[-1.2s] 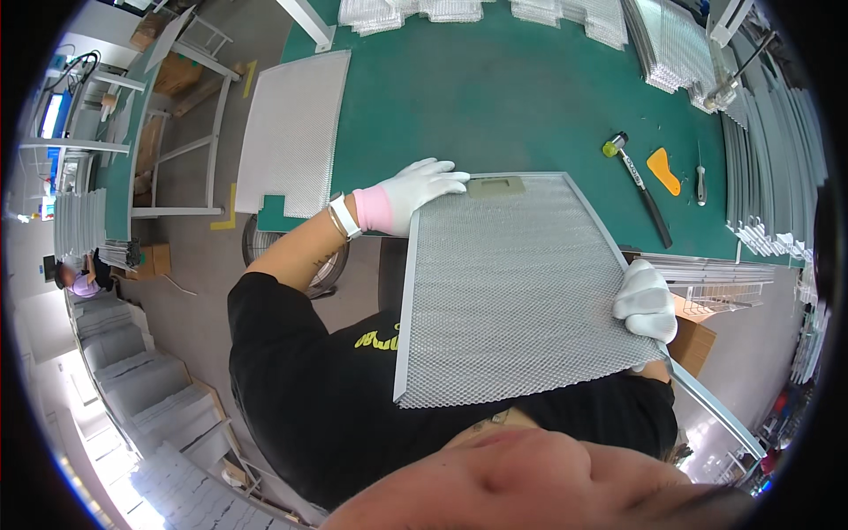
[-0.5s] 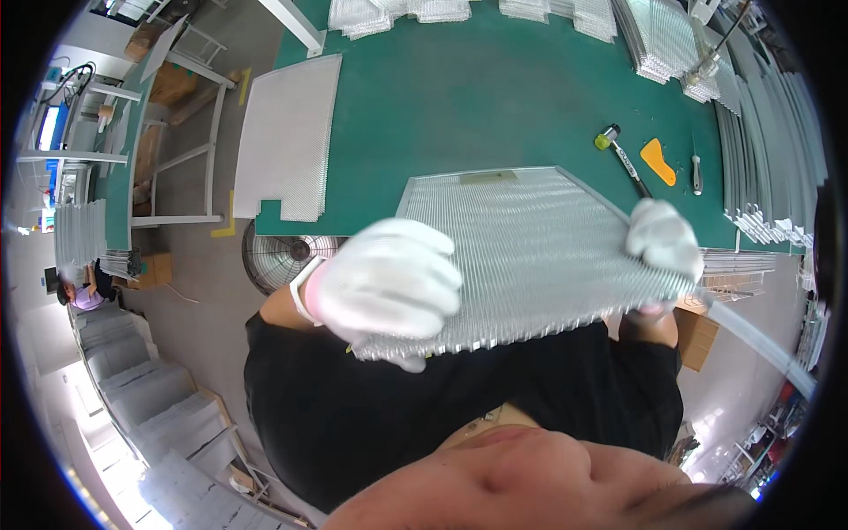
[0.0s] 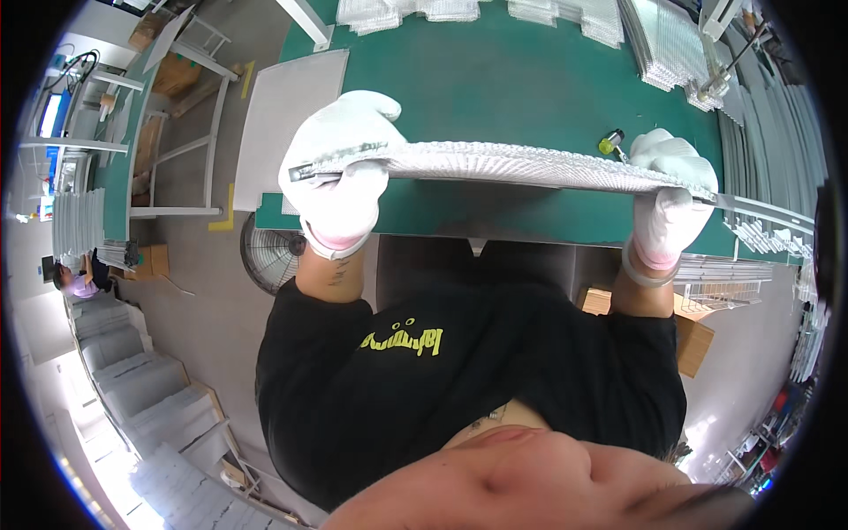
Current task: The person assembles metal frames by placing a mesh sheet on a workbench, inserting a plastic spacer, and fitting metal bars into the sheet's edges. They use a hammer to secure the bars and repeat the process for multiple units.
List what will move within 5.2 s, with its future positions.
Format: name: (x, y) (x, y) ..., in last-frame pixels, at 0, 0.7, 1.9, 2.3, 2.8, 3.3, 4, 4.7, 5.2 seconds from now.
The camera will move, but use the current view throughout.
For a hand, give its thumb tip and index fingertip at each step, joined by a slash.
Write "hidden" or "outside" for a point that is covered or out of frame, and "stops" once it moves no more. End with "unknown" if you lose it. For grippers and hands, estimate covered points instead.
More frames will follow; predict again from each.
metal-framed mesh panel: (504, 167) (520, 135) (486, 146) (468, 136) (478, 111) (473, 107) (499, 98) (462, 97) (462, 92)
yellow and black mallet: (621, 156) (621, 156) (621, 156) (621, 156) (621, 156) (621, 156) (621, 156) (692, 194) (790, 180)
left hand: (372, 172)/(377, 133) (376, 102)/(379, 76) (403, 110)/(388, 77) (414, 86)/(330, 54) (397, 54)/(351, 19) (386, 48)/(367, 13) (380, 45)/(367, 22) (583, 127)/(575, 105) (591, 116)/(561, 90)
right hand: (672, 193)/(652, 162) (687, 131)/(684, 69) (609, 132)/(540, 78) (546, 105)/(471, 57) (545, 75)/(477, 25) (545, 67)/(471, 21) (660, 50)/outside (691, 228)/(695, 186) (747, 222)/(755, 164)

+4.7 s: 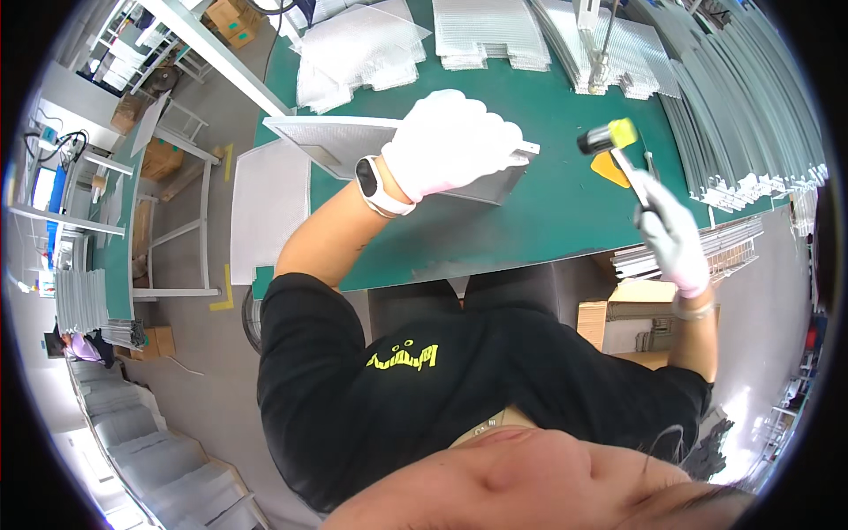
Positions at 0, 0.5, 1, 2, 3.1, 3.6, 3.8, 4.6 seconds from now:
metal-framed mesh panel: (404, 159) (405, 155) (407, 153) (406, 131) hidden (401, 137) (393, 159) (469, 264)
yellow and black mallet: (635, 183) (699, 123) (602, 157) (558, 185) stops
power screwdriver with gray feeder housing: (599, 13) (599, 13) (599, 13) (527, 33) (438, 69) (504, 49) (524, 44) (511, 81)
left hand: (512, 157)/(500, 140) (518, 145)/(486, 131) (518, 148)/(488, 131) (537, 143)/(535, 140) (539, 155)/(528, 144) (528, 160)/(520, 149) (504, 215)/(486, 215) (446, 224)/(436, 217)
right hand: (642, 213)/(636, 175) (679, 184)/(672, 128) (623, 205)/(610, 162) unknown

